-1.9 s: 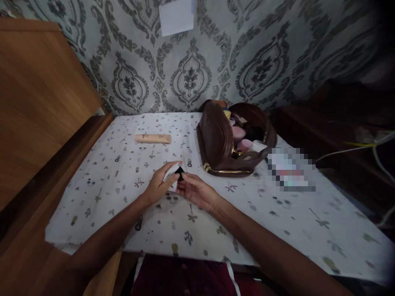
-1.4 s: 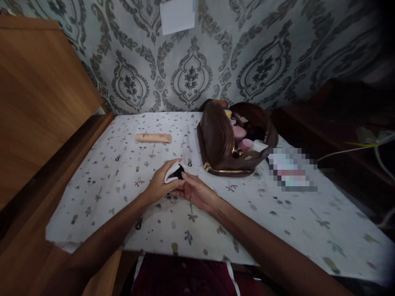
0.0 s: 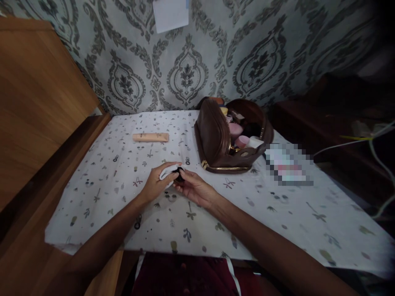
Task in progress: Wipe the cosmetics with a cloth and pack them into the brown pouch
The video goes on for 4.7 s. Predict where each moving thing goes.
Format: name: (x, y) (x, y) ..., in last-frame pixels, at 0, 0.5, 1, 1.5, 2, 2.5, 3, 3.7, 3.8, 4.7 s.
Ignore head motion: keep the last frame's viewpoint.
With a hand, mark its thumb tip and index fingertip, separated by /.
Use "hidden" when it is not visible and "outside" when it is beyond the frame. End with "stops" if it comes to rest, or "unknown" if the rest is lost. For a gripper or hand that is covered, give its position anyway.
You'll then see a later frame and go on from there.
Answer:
white cloth: (168, 173) (165, 172) (177, 179) (172, 177) (166, 171) (178, 175) (173, 170) (175, 182) (176, 182) (181, 188)
small dark cosmetic jar: (179, 176) (179, 184) (184, 179) (179, 183) (174, 182) (179, 181) (176, 180) (211, 170) (239, 146) (234, 129)
left hand: (180, 174)/(182, 164) (176, 169)/(180, 168) (188, 190)/(187, 166) (179, 177)/(182, 173) (173, 168)/(173, 172) (181, 181)/(182, 166) (172, 167)/(175, 169) (172, 165)/(176, 168) (174, 166)/(177, 169) (184, 175)/(185, 179)
right hand: (180, 171)/(177, 172) (178, 172)/(174, 174) (182, 163)/(178, 171) (179, 167)/(170, 179) (177, 173)/(169, 181) (178, 175)/(177, 175) (169, 187)/(175, 173) (208, 178)/(208, 159) (232, 154)/(235, 139) (231, 135)/(234, 125)

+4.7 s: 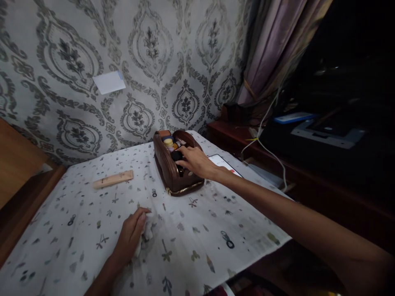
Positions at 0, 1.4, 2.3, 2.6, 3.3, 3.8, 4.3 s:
white cloth: (147, 228) (147, 231) (117, 188) (122, 190) stops
left hand: (146, 212)/(151, 216) (146, 215)/(152, 222) (120, 180)/(122, 177) (129, 178)/(129, 173) unknown
right hand: (176, 162)/(176, 153) (180, 158)/(174, 158) (146, 214)/(143, 217) (168, 182)/(163, 186) (189, 131)/(175, 144) (175, 141)/(168, 140) (172, 146)/(168, 146)

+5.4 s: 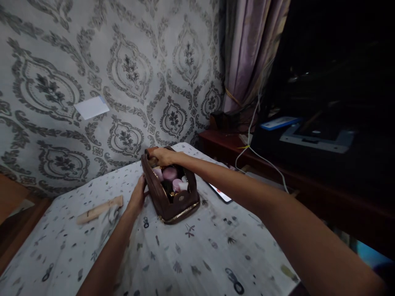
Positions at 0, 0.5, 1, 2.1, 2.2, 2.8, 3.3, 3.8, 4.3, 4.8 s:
peach cosmetic tube: (100, 210) (100, 210) (103, 207) (96, 230) (99, 229) (99, 227) (100, 226) (82, 227) (124, 239) (132, 238)
left hand: (142, 174)/(149, 171) (142, 176)/(149, 172) (93, 216)/(99, 204) (93, 242)/(95, 229) (92, 241)/(95, 230) (92, 241)/(95, 230) (93, 242)/(96, 230) (78, 241)/(79, 230) (106, 252)/(116, 236) (105, 235)/(113, 230)
right hand: (158, 163)/(152, 162) (167, 149)/(163, 148) (173, 209)/(166, 207) (162, 161)/(158, 163) (165, 159)/(162, 160) (166, 161)/(166, 163) (168, 157)/(165, 159) (115, 248)/(107, 243) (121, 239)/(123, 239) (140, 231)/(127, 249)

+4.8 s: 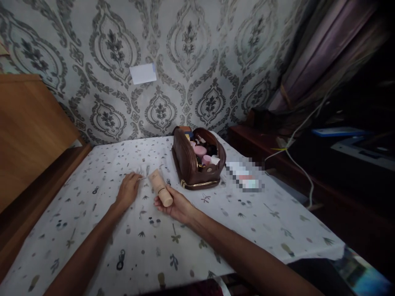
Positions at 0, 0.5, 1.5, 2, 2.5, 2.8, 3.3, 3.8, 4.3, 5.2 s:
white cloth: (138, 174) (169, 189) (154, 172) (146, 177) (171, 193) (166, 190) (144, 181) (164, 186) (152, 183) (174, 194)
peach cosmetic tube: (160, 187) (159, 186) (160, 190) (155, 189) (153, 188) (153, 186) (157, 190) (156, 187) (159, 190) (151, 189)
left hand: (139, 180)/(143, 179) (165, 196)/(167, 197) (148, 172)/(152, 168) (142, 175)/(147, 171) (166, 195)/(173, 190) (163, 192)/(167, 189) (140, 183)/(143, 183) (158, 191)/(163, 185) (148, 186)/(151, 180) (169, 201)/(175, 191)
right hand: (166, 185)/(157, 193) (160, 187)/(158, 187) (160, 190)/(158, 187) (162, 200)/(159, 186) (168, 200)/(171, 196) (168, 201)/(170, 197) (170, 201)/(170, 198) (172, 199)/(169, 193) (172, 200)/(169, 192) (168, 200)/(172, 187)

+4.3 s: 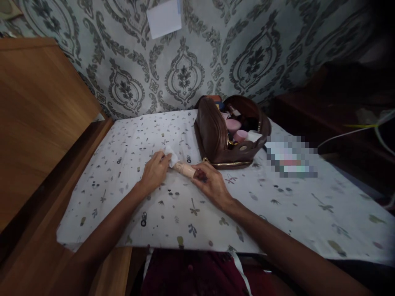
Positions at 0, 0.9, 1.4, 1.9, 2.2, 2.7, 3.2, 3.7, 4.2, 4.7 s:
white cloth: (172, 159) (196, 171) (159, 159) (161, 163) (160, 165) (170, 170) (181, 176) (154, 169) (177, 178) (161, 172)
peach cosmetic tube: (179, 166) (171, 164) (175, 168) (175, 168) (175, 169) (167, 169) (167, 171) (168, 172) (166, 170) (169, 176)
left hand: (168, 161)/(171, 155) (190, 177)/(197, 168) (154, 163)/(158, 155) (157, 164)/(159, 159) (162, 161)/(159, 163) (207, 173)/(197, 173) (178, 170)/(177, 171) (152, 168)/(151, 166) (172, 182)/(177, 177) (157, 170)/(163, 168)
right hand: (193, 177)/(190, 169) (189, 176)/(193, 164) (189, 179)/(189, 169) (189, 177)/(189, 166) (189, 179)/(188, 168) (192, 180)/(193, 177) (187, 185)/(186, 176) (188, 183)/(184, 176) (185, 186)/(184, 180) (186, 187)/(184, 181)

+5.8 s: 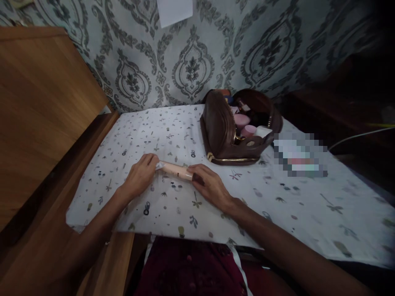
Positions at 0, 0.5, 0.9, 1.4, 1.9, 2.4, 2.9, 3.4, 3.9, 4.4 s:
white cloth: (159, 166) (174, 173) (163, 173) (150, 174) (151, 174) (151, 175) (149, 183) (160, 167) (153, 158) (137, 153)
peach cosmetic tube: (173, 170) (175, 173) (165, 171) (169, 176) (162, 176) (171, 180) (167, 181) (158, 180) (146, 191) (150, 180)
left hand: (153, 166)/(159, 164) (167, 174)/(174, 173) (189, 181)/(192, 181) (147, 175)/(152, 173) (184, 183)/(191, 181) (149, 175)/(153, 172) (146, 183)/(151, 182) (159, 168)/(157, 165) (154, 161)/(158, 154) (143, 155)/(149, 155)
right hand: (194, 179)/(185, 172) (190, 180)/(188, 173) (191, 180)/(189, 175) (187, 184)/(186, 175) (188, 184)/(187, 178) (186, 185)/(184, 175) (181, 178)/(180, 167) (165, 168)/(170, 168) (136, 179)/(147, 162) (142, 185)/(141, 168)

